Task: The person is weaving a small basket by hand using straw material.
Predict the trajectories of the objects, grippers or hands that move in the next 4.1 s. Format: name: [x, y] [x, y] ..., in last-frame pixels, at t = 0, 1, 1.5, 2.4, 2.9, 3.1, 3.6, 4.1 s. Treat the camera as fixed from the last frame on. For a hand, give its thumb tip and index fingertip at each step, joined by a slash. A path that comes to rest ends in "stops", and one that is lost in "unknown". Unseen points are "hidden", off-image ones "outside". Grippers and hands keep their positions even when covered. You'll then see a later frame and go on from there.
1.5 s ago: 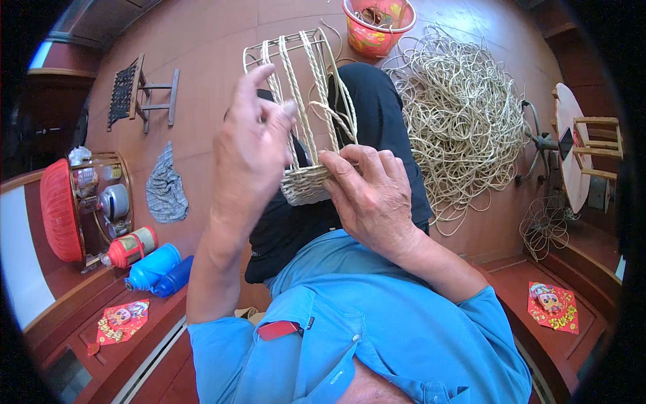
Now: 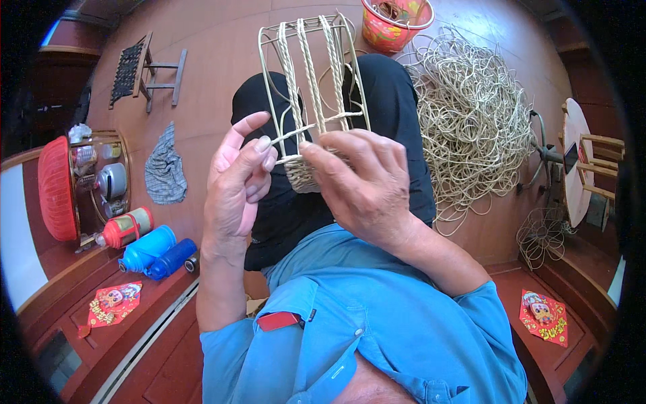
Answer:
long straw weaving cord: [283, 137] [283, 70] [294, 79] [251, 156] [236, 160] [252, 168] [211, 154] [170, 173]
left hand: [256, 138]/[262, 116] [272, 67]/[273, 51] [244, 76]/[225, 52] [228, 151]/[236, 128] [205, 147]/[224, 137] [242, 165]/[242, 141] [197, 154]/[197, 144] [138, 180]/[130, 178]
right hand: [328, 173]/[313, 145] [311, 175]/[300, 145] [312, 186]/[309, 159] [313, 181]/[305, 160] [309, 185]/[299, 165] [314, 187]/[304, 166] [316, 190]/[301, 172] [315, 189]/[301, 174]

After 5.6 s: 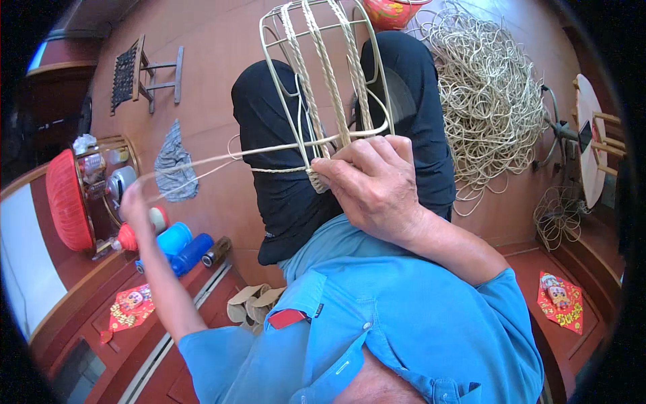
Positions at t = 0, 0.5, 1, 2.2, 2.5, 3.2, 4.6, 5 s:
partly woven wire-frame basket: [327, 91] [337, 92] [337, 94] [341, 89] [340, 91] [339, 94] [336, 93] [324, 93]
long straw weaving cord: [177, 168] [301, 165] [313, 187] [282, 110] [282, 111] [265, 136] [297, 112] [281, 112]
left hand: [141, 181]/[143, 178] [289, 171]/[288, 152] [310, 206]/[300, 197] [300, 132]/[309, 125] [301, 135]/[311, 127] [247, 142]/[258, 114] [286, 167]/[293, 161] [153, 256]/[153, 260]
right hand: [337, 176]/[327, 165] [332, 170]/[325, 159] [313, 175]/[330, 163] [327, 158]/[328, 152] [326, 158]/[327, 154] [320, 165]/[319, 156] [348, 127]/[355, 147] [341, 128]/[351, 149]

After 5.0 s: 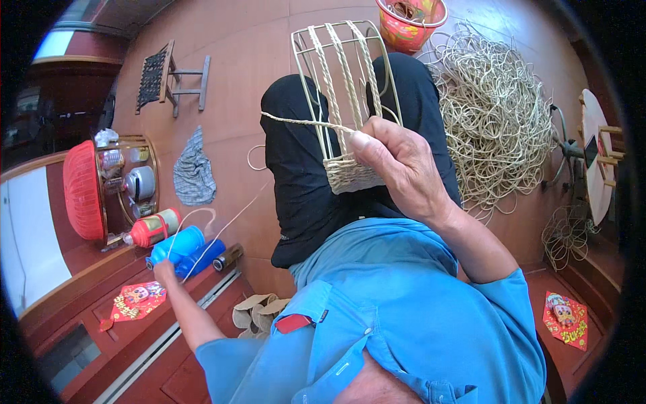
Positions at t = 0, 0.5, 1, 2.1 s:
long straw weaving cord: [308, 123] [321, 117] [303, 106] [393, 136]
left hand: [168, 245]/[167, 250] [330, 165]/[332, 149] [340, 170]/[338, 150] [356, 162]/[359, 149]
right hand: [358, 137]/[367, 158] [363, 127]/[367, 137] [334, 107]/[339, 95] [438, 142]/[431, 133]

